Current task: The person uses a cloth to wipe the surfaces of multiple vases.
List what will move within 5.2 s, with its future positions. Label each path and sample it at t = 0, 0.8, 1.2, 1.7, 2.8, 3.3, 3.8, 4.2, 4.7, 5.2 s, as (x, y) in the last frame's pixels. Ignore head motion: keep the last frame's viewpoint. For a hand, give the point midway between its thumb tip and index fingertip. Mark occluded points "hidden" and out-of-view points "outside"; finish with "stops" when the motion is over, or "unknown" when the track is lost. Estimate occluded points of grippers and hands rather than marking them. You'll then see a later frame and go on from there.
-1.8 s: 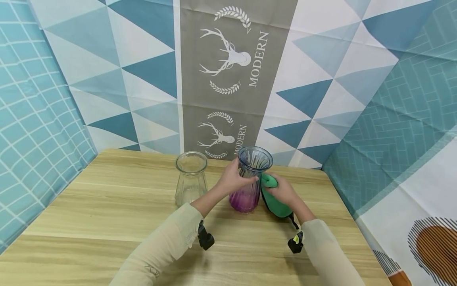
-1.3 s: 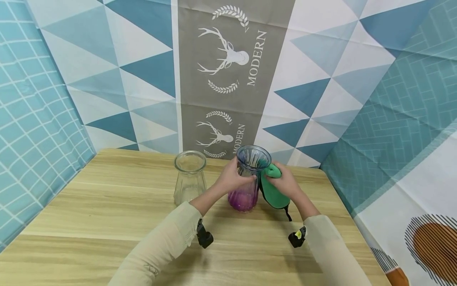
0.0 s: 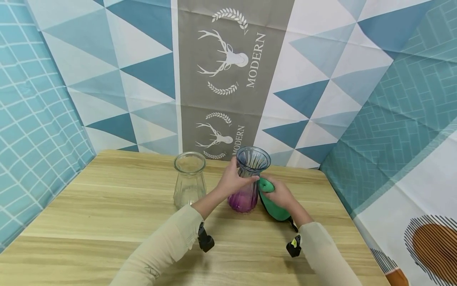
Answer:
green cleaning cloth: (273, 201) (274, 192) (271, 191) (269, 194) (272, 190) (272, 188) (270, 192) (270, 197) (271, 200) (271, 189)
right hand: (258, 185) (262, 175) (261, 173) (256, 176) (260, 174) (260, 171) (257, 177) (256, 180) (256, 184) (258, 174)

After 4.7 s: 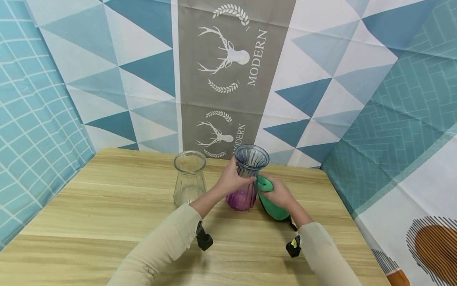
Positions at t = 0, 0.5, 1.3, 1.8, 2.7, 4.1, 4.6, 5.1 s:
green cleaning cloth: (271, 199) (272, 189) (271, 193) (272, 199) (272, 191) (272, 191) (271, 195) (274, 198)
right hand: (256, 184) (259, 173) (257, 178) (257, 184) (259, 176) (258, 178) (258, 179) (259, 185)

